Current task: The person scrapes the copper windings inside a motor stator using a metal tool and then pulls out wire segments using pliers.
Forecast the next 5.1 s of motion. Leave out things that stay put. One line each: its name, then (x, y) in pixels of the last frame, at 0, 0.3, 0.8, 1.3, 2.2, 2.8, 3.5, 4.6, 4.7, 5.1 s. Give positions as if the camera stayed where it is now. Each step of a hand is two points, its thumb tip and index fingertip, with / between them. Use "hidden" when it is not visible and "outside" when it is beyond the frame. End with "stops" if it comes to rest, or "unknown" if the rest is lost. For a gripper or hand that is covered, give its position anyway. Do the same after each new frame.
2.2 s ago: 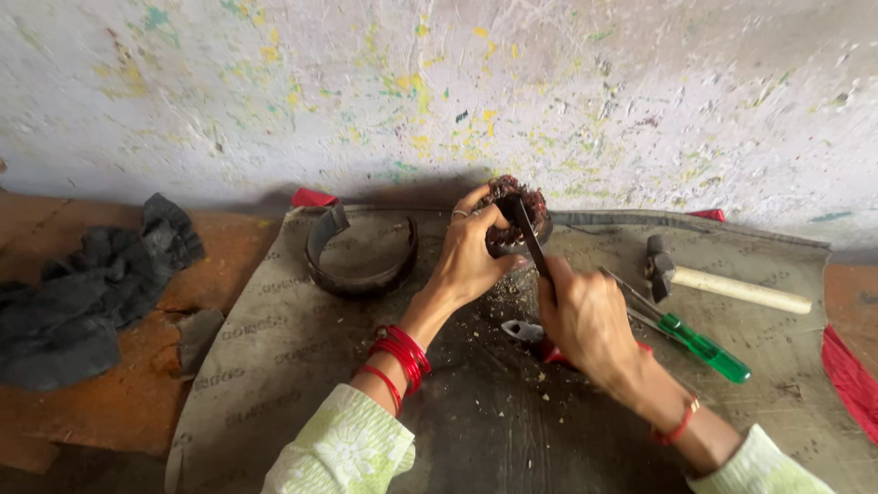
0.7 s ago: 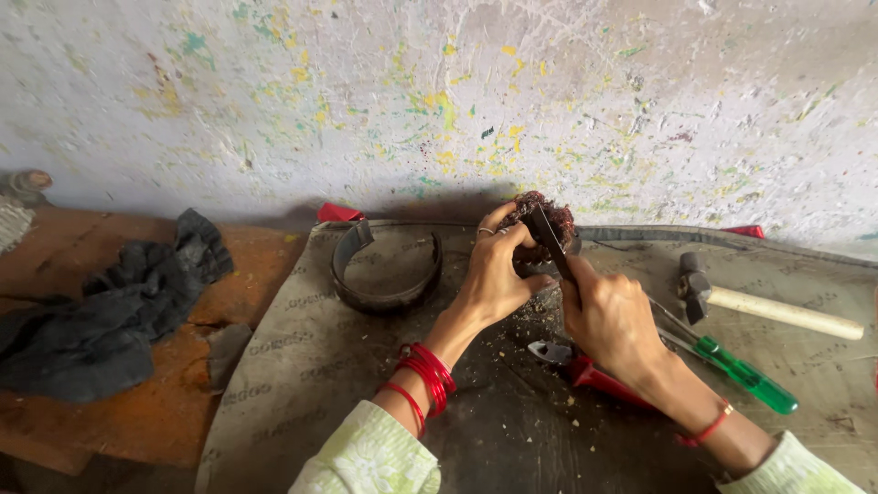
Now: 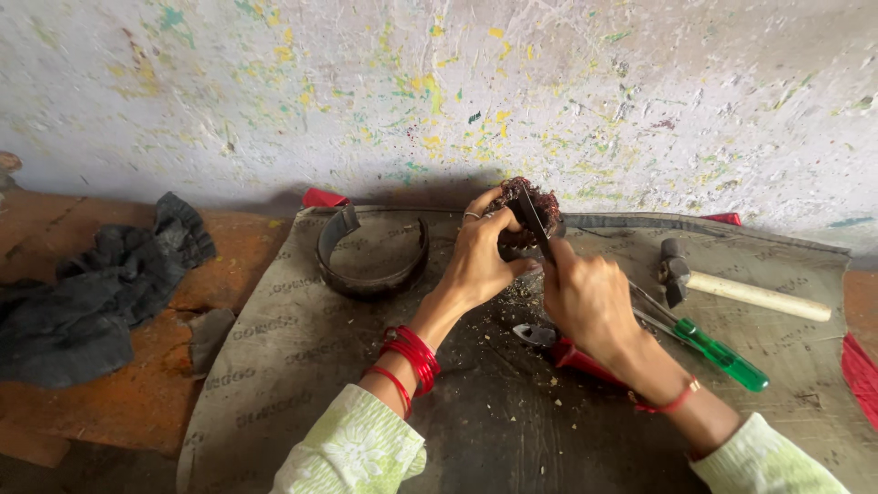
flat metal file: (539, 231) (549, 260) (533, 225) (539, 228) (540, 238) (538, 231) (557, 272) (550, 251) (537, 229) (548, 248)
right hand: (554, 264)/(557, 256) (563, 295)/(567, 279) (551, 252)/(552, 248) (557, 255)/(557, 250) (558, 274)/(565, 270) (554, 263)/(555, 253) (575, 308)/(582, 293) (562, 284)/(569, 275) (554, 262)/(559, 256) (567, 289)/(573, 278)

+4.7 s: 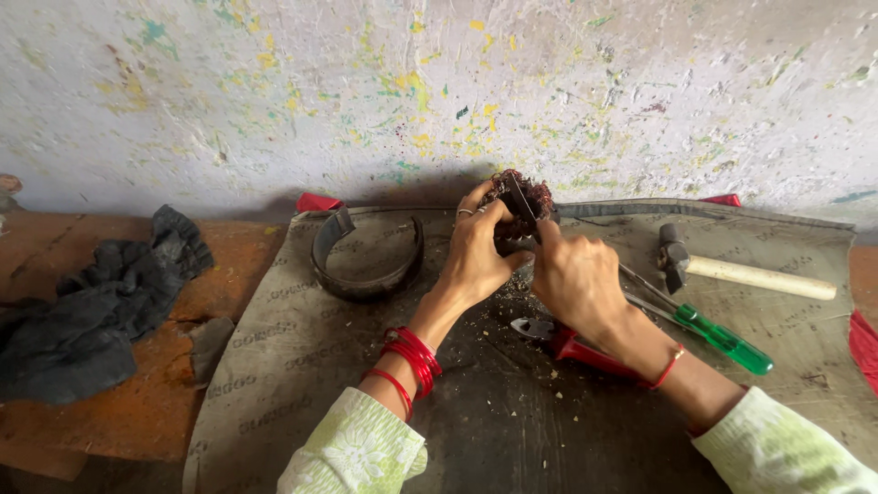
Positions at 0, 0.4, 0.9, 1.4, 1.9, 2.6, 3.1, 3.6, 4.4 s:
flat metal file: (530, 220) (541, 238) (541, 242) (548, 257) (549, 253) (531, 229) (543, 250) (552, 238) (560, 235)
left hand: (529, 257)/(510, 227) (531, 253)/(509, 228) (529, 254)/(508, 227) (531, 253)/(511, 227) (530, 255)/(508, 225) (526, 253)/(509, 226) (525, 251)/(506, 222) (528, 248)/(509, 214) (547, 254)/(526, 221)
right hand: (547, 252)/(552, 246) (561, 279)/(567, 267) (563, 283)/(570, 272) (567, 297)/(574, 291) (560, 286)/(569, 278) (549, 262)/(552, 249) (563, 280)/(568, 274) (565, 270)/(569, 260) (578, 261)/(587, 270)

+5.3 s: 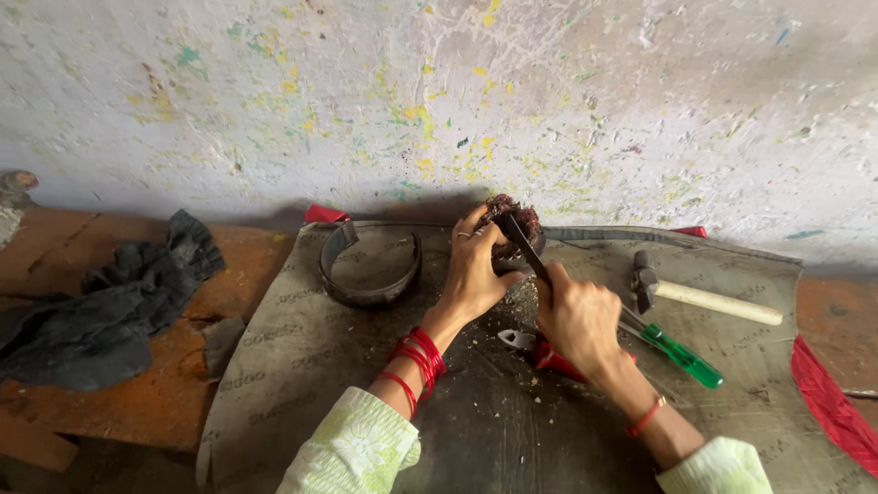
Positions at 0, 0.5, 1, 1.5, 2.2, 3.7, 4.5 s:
flat metal file: (528, 252) (593, 236) (547, 259) (546, 266) (541, 266) (534, 261) (530, 254)
left hand: (521, 273)/(503, 246) (509, 246)/(507, 244) (517, 261)/(513, 231) (522, 263)/(518, 234) (522, 270)/(507, 241) stops
right hand: (542, 281)/(553, 283) (604, 272)/(600, 270) (562, 293)/(562, 278) (560, 294)/(561, 285) (555, 295)/(557, 284) (546, 287)/(549, 283) (543, 286)/(546, 271)

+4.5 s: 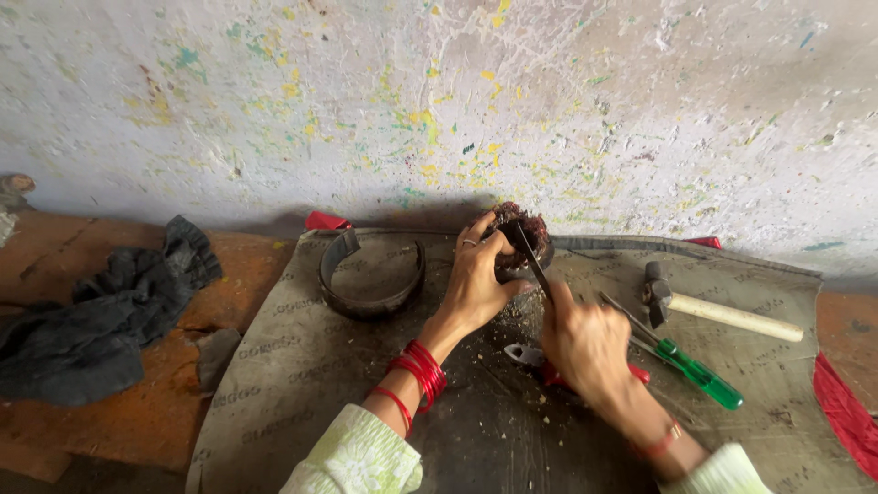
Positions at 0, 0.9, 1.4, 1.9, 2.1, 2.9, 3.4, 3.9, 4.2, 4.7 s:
right hand: (548, 300)/(551, 284) (553, 310)/(556, 303) (559, 309)/(558, 301) (552, 310)/(554, 301) (540, 280)/(541, 270) (557, 311)/(556, 299) stops

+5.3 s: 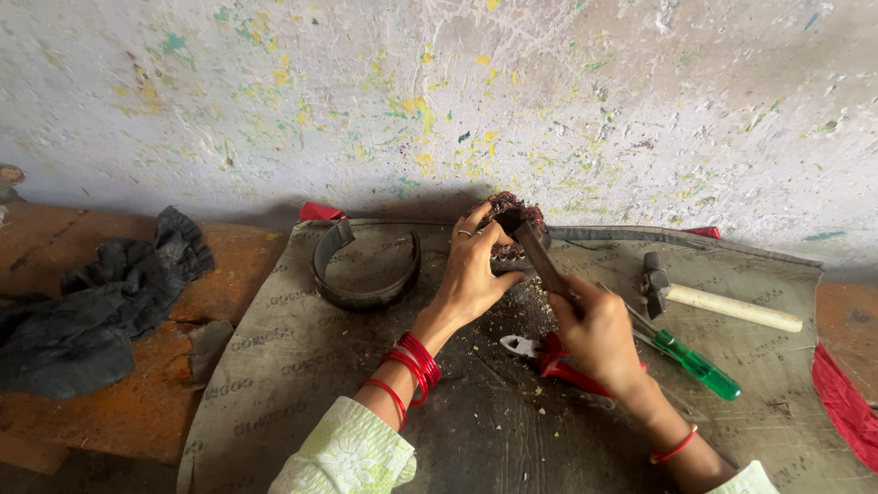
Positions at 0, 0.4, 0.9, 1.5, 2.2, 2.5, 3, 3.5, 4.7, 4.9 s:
flat metal file: (543, 265) (528, 250) (524, 240) (527, 247) (537, 274) (530, 254) (528, 253) (527, 244) (542, 283) (526, 244)
right hand: (554, 298)/(552, 288) (544, 275)/(545, 268) (532, 261)/(538, 262) (548, 280)/(550, 276) (552, 308)/(559, 305) (549, 296)/(552, 286) (552, 297)/(552, 286) (537, 272)/(547, 270) (556, 320)/(566, 315) (543, 279)/(550, 271)

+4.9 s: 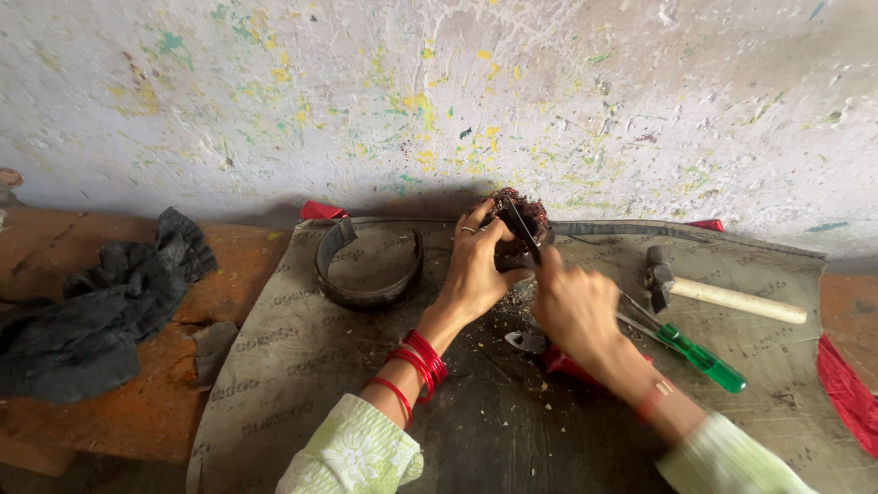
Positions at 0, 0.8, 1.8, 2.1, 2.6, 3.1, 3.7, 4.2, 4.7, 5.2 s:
flat metal file: (530, 240) (543, 263) (567, 226) (560, 253) (554, 254) (542, 251) (535, 250) (528, 235) (535, 251) (541, 254)
left hand: (527, 271)/(511, 243) (531, 274)/(512, 243) (526, 271)/(519, 235) (532, 273)/(521, 241) (517, 280)/(513, 244) (539, 278)/(528, 250) (524, 282)/(513, 257) stops
right hand: (547, 275)/(554, 266) (555, 301)/(565, 295) (582, 261)/(578, 259) (579, 288)/(576, 278) (574, 289)/(570, 273) (564, 284)/(563, 276) (557, 278)/(559, 272) (552, 271)/(560, 264) (558, 290)/(567, 286) (562, 291)/(573, 289)

